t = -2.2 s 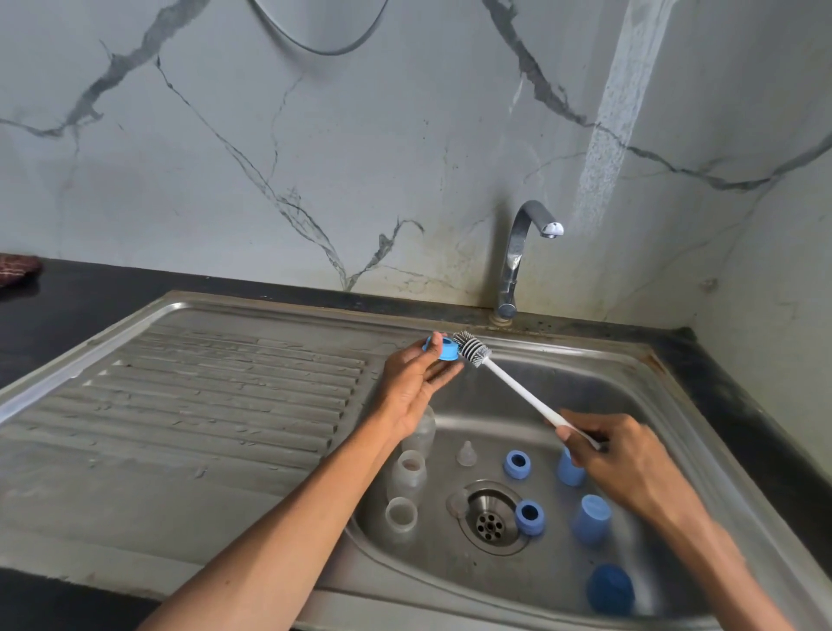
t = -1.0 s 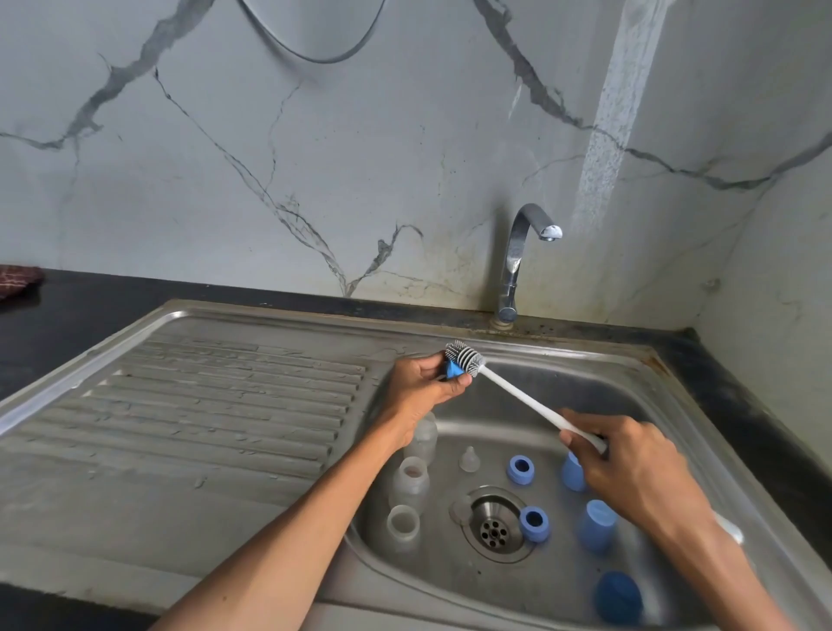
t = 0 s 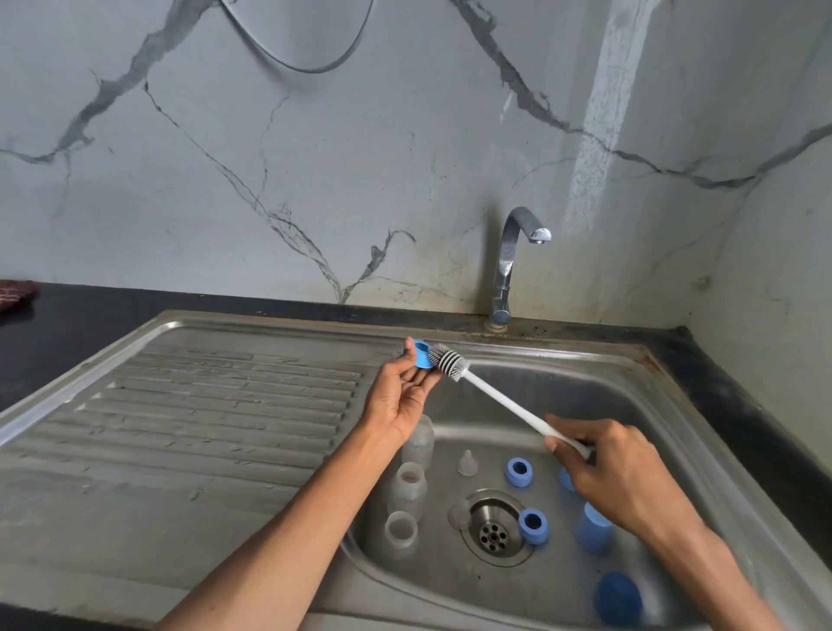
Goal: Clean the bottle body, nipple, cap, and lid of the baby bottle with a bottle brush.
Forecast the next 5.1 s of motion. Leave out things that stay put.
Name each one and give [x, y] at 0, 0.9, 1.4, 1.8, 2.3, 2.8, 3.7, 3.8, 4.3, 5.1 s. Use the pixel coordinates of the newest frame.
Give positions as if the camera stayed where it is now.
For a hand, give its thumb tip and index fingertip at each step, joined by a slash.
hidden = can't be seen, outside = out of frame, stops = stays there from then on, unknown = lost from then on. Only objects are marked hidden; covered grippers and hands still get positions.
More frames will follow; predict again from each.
white and gray bottle brush: [536, 423] [524, 423] [533, 427] [545, 420] [543, 419] [541, 419] [550, 418] [557, 418] [569, 415] [570, 429]
turquoise bottle screw ring: [422, 354] [422, 364] [426, 361] [441, 360] [444, 363] [435, 359] [482, 379] [482, 385] [534, 491] [557, 597]
left hand: [419, 346]/[430, 347] [423, 354]/[432, 353] [430, 353]/[436, 352] [451, 359]/[454, 357] [454, 362]/[458, 357] [460, 368]/[447, 352] [494, 382]/[476, 365] [495, 388]/[481, 363] [547, 521]/[541, 481] [552, 606]/[562, 568]
right hand: [547, 441]/[540, 413] [538, 445]/[529, 418] [542, 440]/[534, 416] [552, 435]/[545, 412] [550, 435]/[543, 411] [548, 433]/[539, 413] [557, 428]/[549, 417] [562, 425]/[553, 415] [577, 423]/[568, 420] [576, 433]/[568, 431]

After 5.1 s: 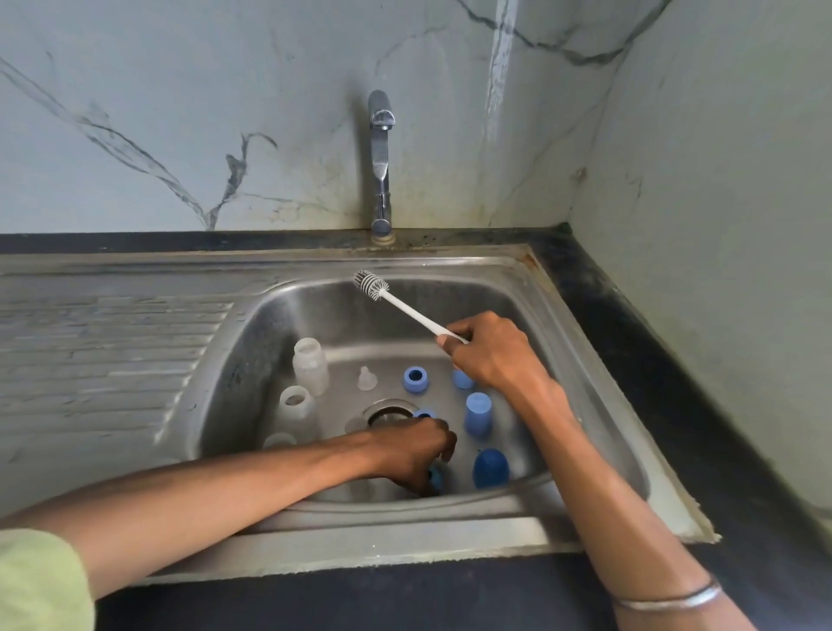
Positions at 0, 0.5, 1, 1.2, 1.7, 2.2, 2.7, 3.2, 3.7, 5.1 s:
white and gray bottle brush: [438, 330] [438, 334] [443, 323] [437, 333] [417, 344] [425, 336] [416, 329] [422, 327] [410, 325] [388, 335]
dark blue dome bottle lid: [490, 468] [489, 471] [425, 382] [363, 350] [293, 305] [324, 308] [316, 298] [316, 298] [303, 300] [282, 284]
left hand: [433, 487]/[445, 455] [464, 467]/[505, 450] [419, 397]/[432, 360] [358, 361]/[364, 333] [288, 307]/[296, 292] [315, 310]/[327, 292] [306, 299]/[317, 283] [304, 295]/[318, 286] [291, 294]/[302, 287] [265, 278]/[278, 271]
right hand: [441, 333]/[438, 333] [441, 337]/[439, 334] [449, 331]/[447, 331] [444, 339]/[440, 338] [428, 355]/[419, 345] [434, 338]/[434, 322] [427, 333]/[422, 315] [424, 332]/[448, 333] [425, 331]/[430, 335] [395, 343]/[417, 359]

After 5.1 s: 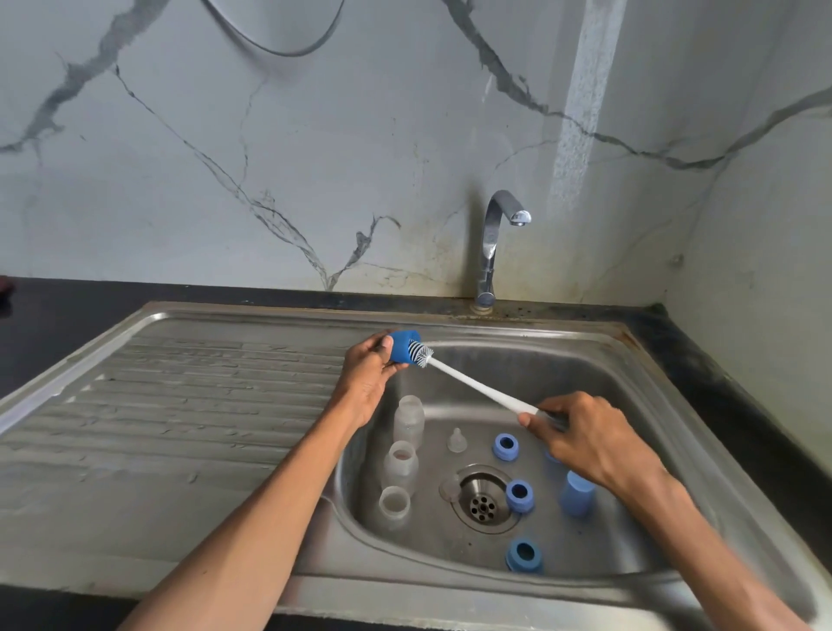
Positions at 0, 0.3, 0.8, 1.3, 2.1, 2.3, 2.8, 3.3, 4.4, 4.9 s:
white and gray bottle brush: [511, 403] [526, 392] [528, 398] [541, 379] [510, 399] [514, 394] [507, 396] stops
dark blue dome bottle lid: [403, 346] [419, 357] [416, 354] [397, 342] [388, 336] [404, 337] [401, 347] [405, 344] [397, 339] [396, 339]
left hand: [390, 339]/[399, 334] [409, 352]/[419, 343] [412, 360]/[414, 339] [399, 353]/[394, 338] [393, 340]/[396, 334] [405, 340]/[412, 335] [404, 337]/[409, 338] [401, 336]/[410, 333] [386, 325]/[403, 327] [388, 325]/[401, 327]
right hand: [520, 412]/[537, 429] [541, 405]/[552, 410] [540, 408]/[560, 431] [550, 394]/[556, 404] [523, 414]/[521, 423] [525, 412]/[529, 426] [517, 416]/[534, 441] [515, 414]/[530, 440] [515, 418]/[525, 443] [516, 416]/[521, 437]

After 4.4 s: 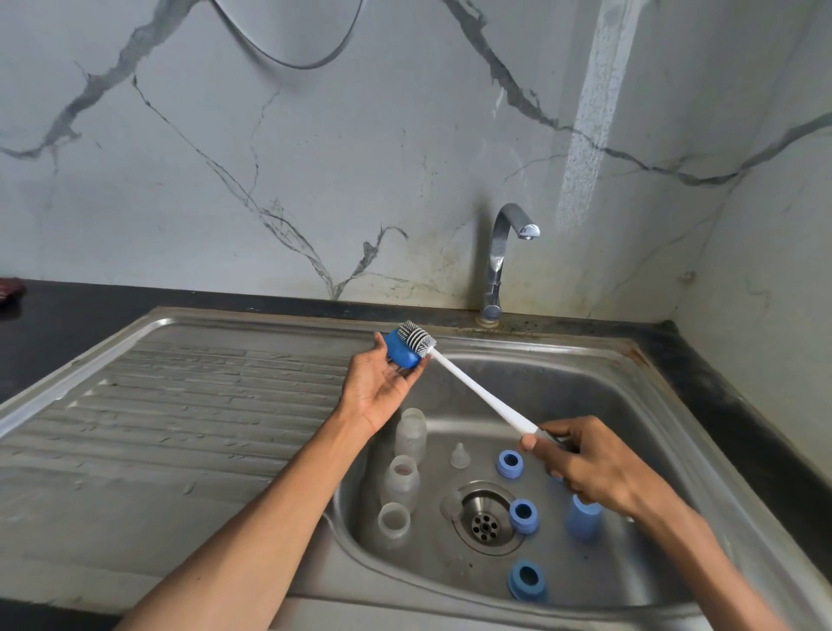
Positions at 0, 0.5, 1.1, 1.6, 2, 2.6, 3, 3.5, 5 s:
white and gray bottle brush: [511, 415] [511, 413] [511, 416] [515, 420] [509, 419] [511, 417] [512, 413] [527, 405] [519, 415]
left hand: [391, 336]/[408, 338] [393, 337]/[406, 339] [381, 336]/[400, 336] [401, 343]/[409, 343] [404, 346]/[398, 341] [405, 348]/[403, 348] [401, 343]/[413, 347] [419, 355]/[414, 344] [404, 347]/[416, 346]
right hand: [521, 437]/[531, 463] [522, 434]/[527, 456] [524, 434]/[526, 461] [526, 437]/[528, 463] [520, 436]/[525, 463] [521, 436]/[534, 463] [524, 434]/[543, 464] [535, 423]/[548, 450] [528, 434]/[549, 465]

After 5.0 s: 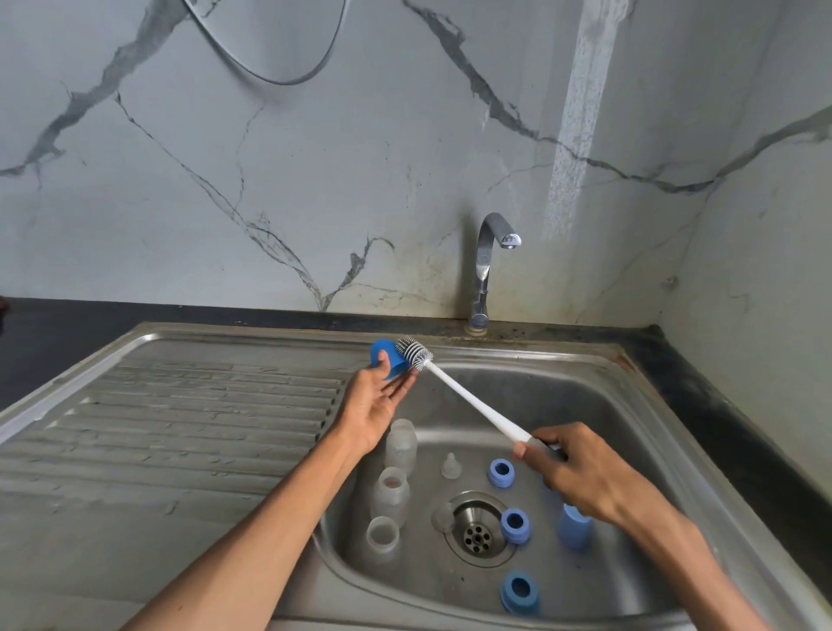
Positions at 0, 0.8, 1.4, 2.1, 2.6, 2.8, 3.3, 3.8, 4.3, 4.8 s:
white and gray bottle brush: [504, 424] [514, 420] [508, 424] [521, 420] [519, 420] [531, 417] [530, 412] [520, 410] [521, 415] [565, 409]
dark blue dome bottle lid: [387, 358] [408, 363] [388, 361] [438, 375] [432, 372] [386, 361] [532, 488] [601, 586] [591, 586] [591, 586]
left hand: [391, 358]/[403, 357] [409, 364]/[420, 365] [392, 361]/[399, 358] [439, 382]/[444, 381] [433, 379]/[438, 377] [394, 366]/[395, 364] [540, 516]/[534, 480] [580, 594]/[599, 572] [574, 581]/[613, 555] [519, 529]/[513, 499]
right hand: [514, 443]/[536, 474] [520, 438]/[543, 470] [513, 444]/[535, 473] [526, 438]/[544, 469] [526, 438]/[541, 465] [540, 434]/[558, 464] [552, 431]/[577, 461] [560, 431]/[584, 455] [561, 432]/[576, 454] [597, 428]/[603, 446]

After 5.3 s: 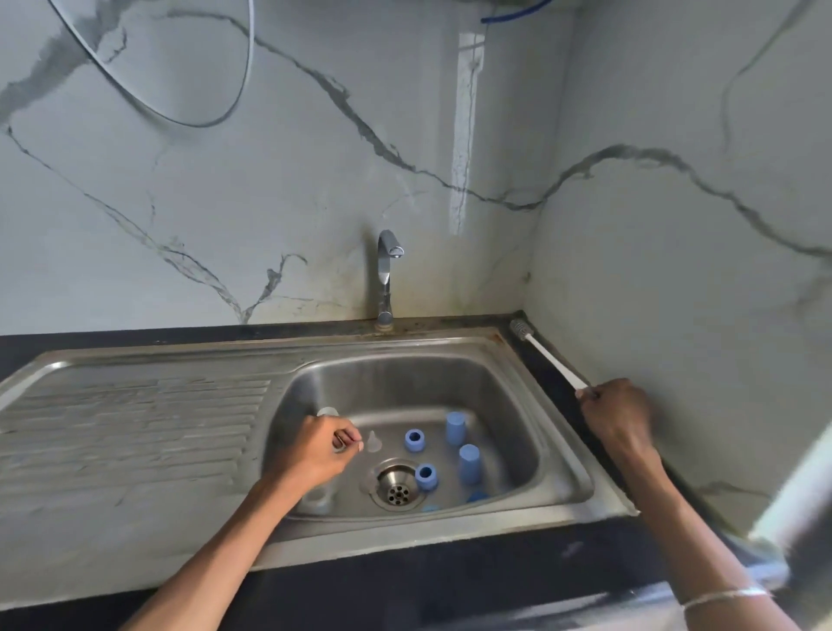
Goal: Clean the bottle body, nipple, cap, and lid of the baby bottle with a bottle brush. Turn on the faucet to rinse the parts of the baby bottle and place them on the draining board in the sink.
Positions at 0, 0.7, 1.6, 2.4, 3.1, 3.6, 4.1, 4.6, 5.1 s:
white and gray bottle brush: [572, 379] [585, 403] [575, 387] [591, 400] stops
clear baby bottle body: [328, 414] [328, 414] [328, 414] [328, 414] [328, 414] [328, 414] [328, 414] [330, 428] [344, 410]
left hand: [357, 446]/[362, 443] [355, 431]/[354, 415] [342, 415]/[331, 395] [331, 384]/[325, 363] [330, 382]/[326, 371] [331, 387]/[325, 373] [325, 411]/[322, 394] [328, 430]/[329, 407] [349, 408]/[348, 393]
right hand: [584, 393]/[596, 407] [603, 419]/[618, 425] [577, 432]/[579, 410] [424, 367]/[421, 350] [382, 309]/[383, 307] [381, 312]/[382, 307] [413, 387]/[409, 388] [362, 422]/[354, 414] [349, 419]/[351, 396]

